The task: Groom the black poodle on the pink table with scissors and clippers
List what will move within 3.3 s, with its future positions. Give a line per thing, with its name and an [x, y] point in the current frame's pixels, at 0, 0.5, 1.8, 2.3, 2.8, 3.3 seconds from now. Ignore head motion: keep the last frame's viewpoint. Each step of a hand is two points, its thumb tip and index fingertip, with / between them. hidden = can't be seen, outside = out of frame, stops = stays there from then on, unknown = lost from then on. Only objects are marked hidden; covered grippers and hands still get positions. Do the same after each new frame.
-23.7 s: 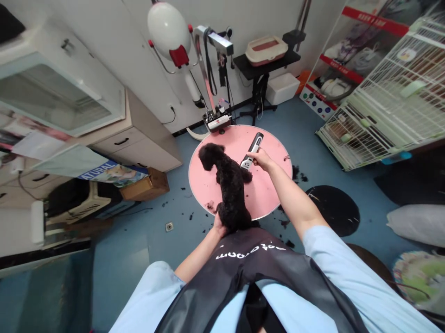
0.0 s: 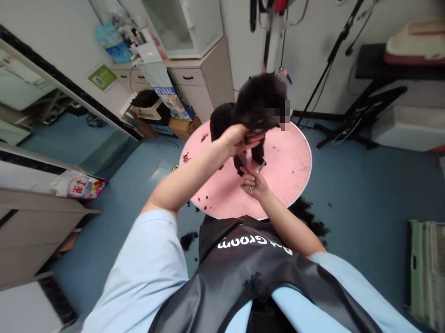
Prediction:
black poodle: [249, 118] [256, 116] hidden [268, 126] [266, 121] [260, 125]
metal grooming scissors: [257, 176] [258, 179] [276, 175] [269, 186] [264, 187] [283, 199]
purple grooming comb: [243, 166] [238, 167] [268, 183] [257, 173] [256, 183] [272, 183]
right hand: [246, 170]/[242, 171] [245, 180]/[241, 181] [262, 183]/[266, 186] [255, 184]/[257, 190] [249, 189]/[252, 193] [268, 198]/[269, 206]

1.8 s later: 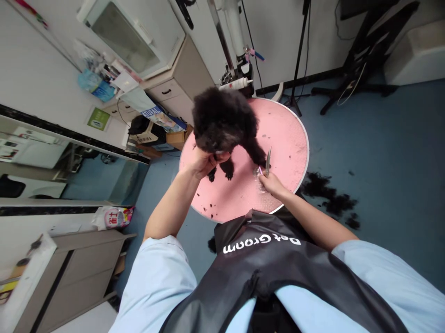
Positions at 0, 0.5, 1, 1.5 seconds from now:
metal grooming scissors: [267, 166] [261, 180] [257, 182] [279, 189]
purple grooming comb: [261, 176] [245, 170] [249, 180] [263, 176]
right hand: [255, 178]/[260, 180] [246, 182]/[250, 188] [243, 188]/[247, 191] [262, 193]/[266, 200]

